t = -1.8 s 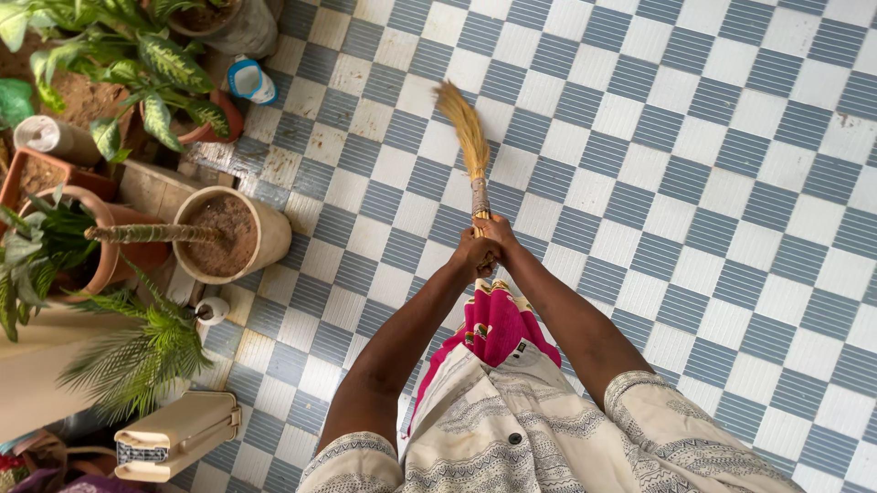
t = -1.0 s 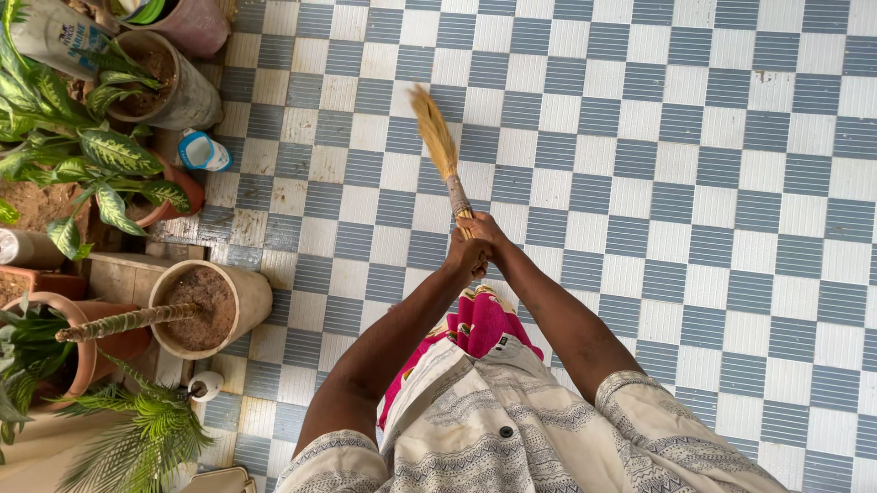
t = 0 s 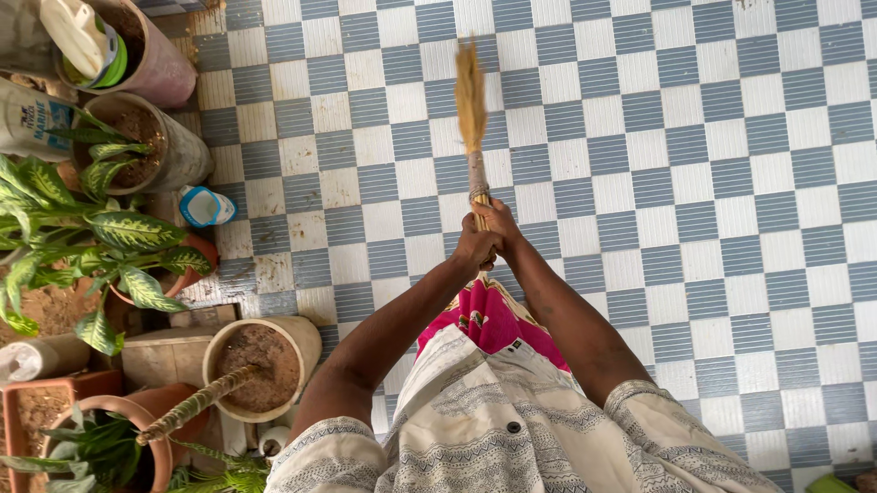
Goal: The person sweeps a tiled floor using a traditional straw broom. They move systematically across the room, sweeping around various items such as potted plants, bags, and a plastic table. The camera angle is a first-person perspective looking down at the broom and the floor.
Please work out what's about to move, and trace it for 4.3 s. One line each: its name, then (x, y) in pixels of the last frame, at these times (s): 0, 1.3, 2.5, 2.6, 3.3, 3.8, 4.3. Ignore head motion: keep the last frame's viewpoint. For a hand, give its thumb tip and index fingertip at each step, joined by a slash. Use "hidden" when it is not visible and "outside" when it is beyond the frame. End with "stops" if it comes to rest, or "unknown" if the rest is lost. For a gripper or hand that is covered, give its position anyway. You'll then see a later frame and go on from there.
straw hand broom: (476, 153) (508, 213) (558, 281) (566, 291) (620, 255) (568, 241) (610, 230)
left hand: (499, 242)/(476, 215) (538, 300)/(513, 272) (595, 357)/(563, 330) (601, 360)/(571, 335) (625, 342)/(602, 310) (567, 323)/(553, 293) (556, 311)/(555, 272)
right hand: (475, 204)/(473, 203) (510, 260)/(505, 260) (560, 320)/(557, 319) (565, 325)/(563, 325) (597, 296)/(598, 294) (553, 276)/(547, 283) (567, 264)/(564, 264)

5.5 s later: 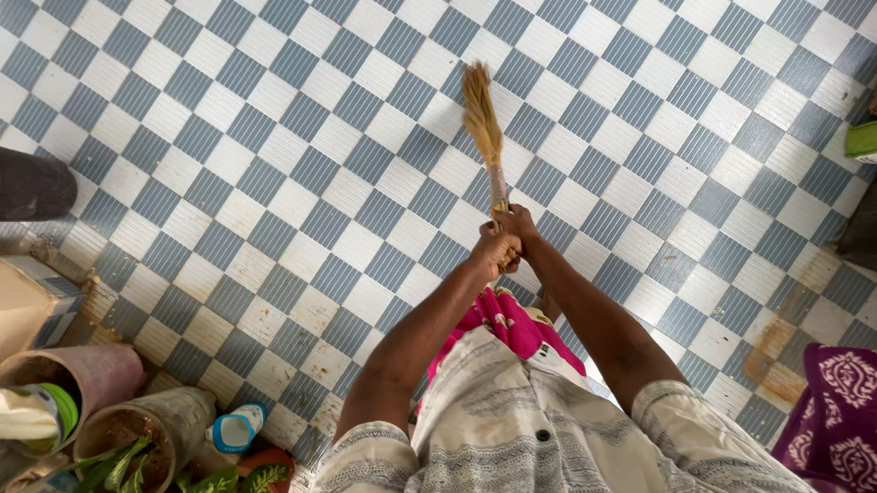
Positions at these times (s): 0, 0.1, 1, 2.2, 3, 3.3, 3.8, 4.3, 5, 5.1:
straw hand broom: (495, 166) (504, 162) (575, 155) (596, 128) (657, 104) (676, 129) (651, 95) (703, 91) (675, 84) (669, 74)
left hand: (521, 247)/(495, 225) (523, 252)/(497, 227) (578, 228)/(562, 217) (621, 190)/(612, 188) (646, 189)/(628, 167) (654, 188)/(646, 179) (662, 169)/(639, 157) (677, 178)/(660, 157) (690, 159)/(665, 146) (693, 156)/(659, 141)
right hand: (491, 209)/(493, 212) (499, 213)/(503, 210) (554, 193)/(554, 201) (579, 169)/(584, 180) (627, 150)/(625, 152) (639, 157)/(635, 167) (626, 139)/(625, 144) (666, 139)/(665, 140) (651, 133)/(649, 138) (653, 128)/(649, 130)

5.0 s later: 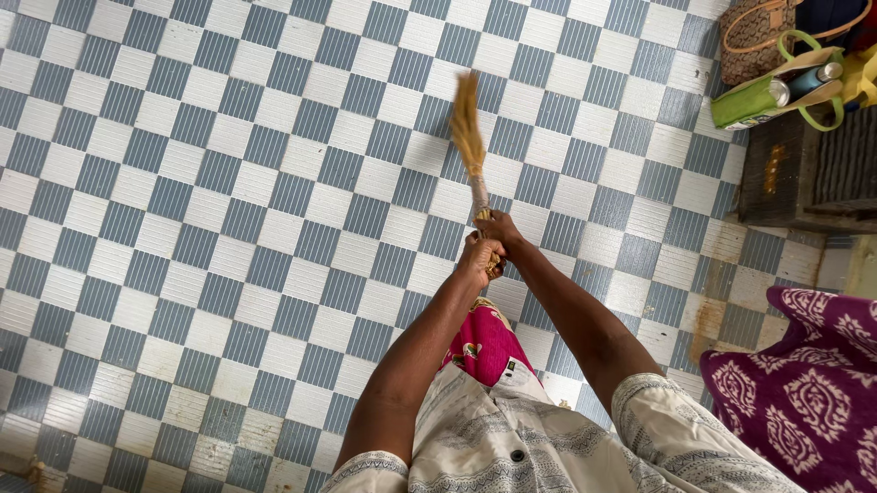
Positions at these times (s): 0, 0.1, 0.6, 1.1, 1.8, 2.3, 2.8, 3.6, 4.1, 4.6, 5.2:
straw hand broom: (476, 175) (464, 171) (534, 170) (529, 165) (514, 105) (509, 114) (495, 63) (557, 35) outside (595, 4) outside
left hand: (503, 251)/(487, 234) (502, 251)/(480, 232) (534, 259)/(522, 231) (534, 230)/(522, 217) (523, 195)/(503, 173) (516, 174)/(512, 173) (518, 147)/(497, 133) (565, 103)/(549, 99) (563, 79)/(525, 73) (589, 70)/(568, 63) (585, 44)/(549, 40)
right hand: (475, 222)/(479, 222) (471, 220)/(474, 217) (519, 216)/(522, 212) (516, 197)/(516, 203) (509, 159)/(512, 159) (493, 149)/(494, 157) (494, 121)/(501, 116) (541, 84)/(547, 90) (533, 55)/(542, 53) (566, 51)/(572, 55) (543, 35)/(548, 33)

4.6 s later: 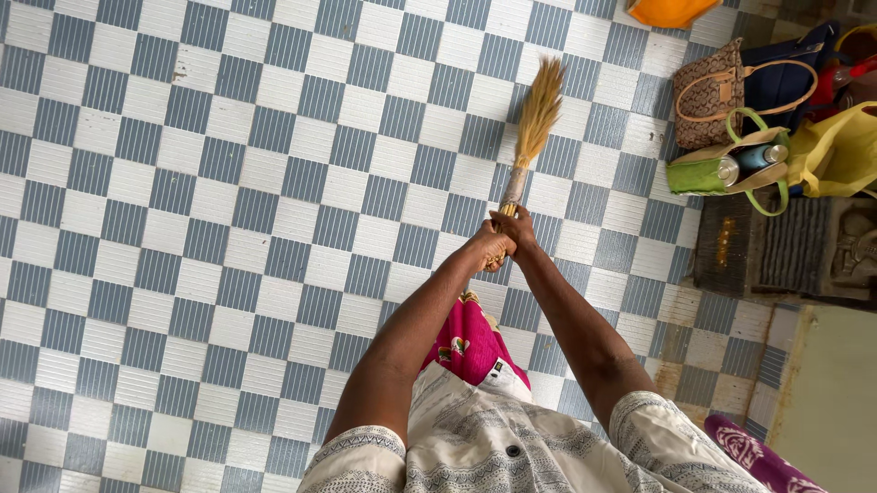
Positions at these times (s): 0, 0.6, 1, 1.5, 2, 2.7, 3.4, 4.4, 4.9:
straw hand broom: (519, 167) (459, 144) (510, 128) (531, 127) (454, 71) (518, 32) outside outside outside
left hand: (513, 251)/(495, 225) (504, 234)/(472, 210) (517, 238)/(497, 203) (535, 202)/(518, 179) (503, 153)/(472, 138) (511, 115)/(497, 94) (517, 74)/(482, 63) (565, 12)/(534, 8) outside
right hand: (493, 211)/(502, 206) (465, 205)/(475, 189) (491, 196)/(506, 180) (512, 168)/(514, 170) (465, 129)/(473, 122) (497, 85)/(504, 84) (480, 50)/(487, 43) (528, 3)/(540, 5) outside

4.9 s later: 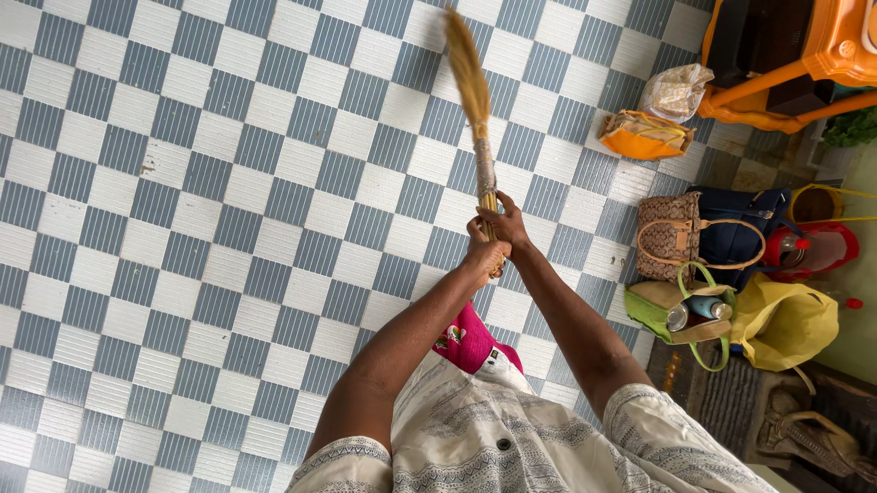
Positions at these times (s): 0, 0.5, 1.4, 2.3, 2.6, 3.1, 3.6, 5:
straw hand broom: (482, 142) (520, 158) (500, 120) (472, 67) (452, 37) (518, 57) (465, 35) outside
left hand: (508, 253)/(477, 218) (520, 238)/(504, 213) (514, 230)/(487, 194) (497, 149)/(468, 137) (497, 136)/(468, 117) (510, 133)/(497, 113) (492, 111)/(468, 101) (524, 44)/(500, 40)
right hand: (480, 211)/(494, 193) (501, 201)/(507, 195) (491, 186)/(505, 171) (468, 125)/(484, 117) (461, 104)/(474, 93) (498, 103)/(510, 104) (463, 90)/(479, 87) (493, 31)/(503, 32)

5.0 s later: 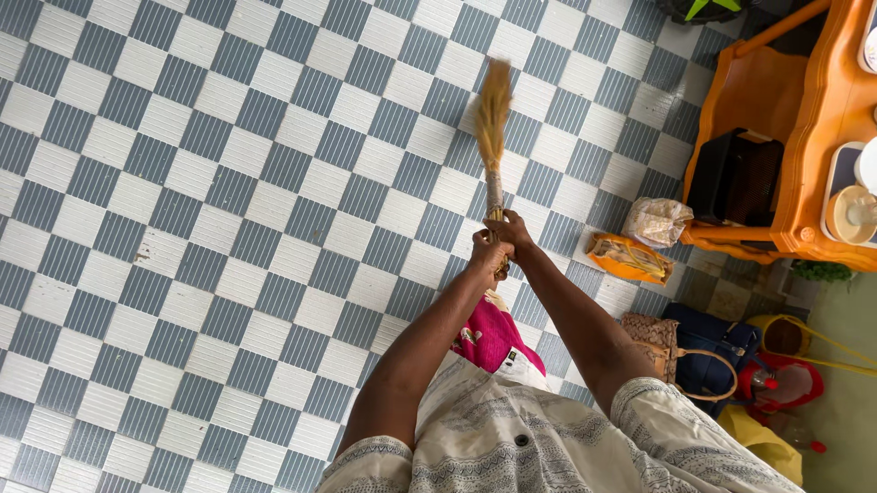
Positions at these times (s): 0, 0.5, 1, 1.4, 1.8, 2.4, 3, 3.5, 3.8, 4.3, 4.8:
straw hand broom: (492, 168) (550, 130) (569, 137) (516, 107) (517, 88) (525, 118) (476, 105) (544, 80) (526, 82) (462, 42) (491, 14)
left hand: (512, 252)/(491, 232) (557, 235)/(532, 206) (575, 212)/(555, 196) (559, 186)/(522, 174) (579, 184)/(541, 166) (564, 186)/(533, 180) (551, 164)/(511, 161) (576, 158)/(549, 144) (558, 142)/(543, 139) (516, 106)/(484, 105) (522, 92)/(500, 85)
right hand: (485, 219)/(495, 212) (537, 192)/(550, 184) (552, 177)/(555, 179) (520, 162)/(526, 156) (535, 159)/(537, 145) (527, 165)/(531, 167) (501, 150)/(503, 137) (543, 128)/(545, 127) (524, 123)/(526, 129) (477, 96)/(485, 90) (493, 68)/(505, 65)

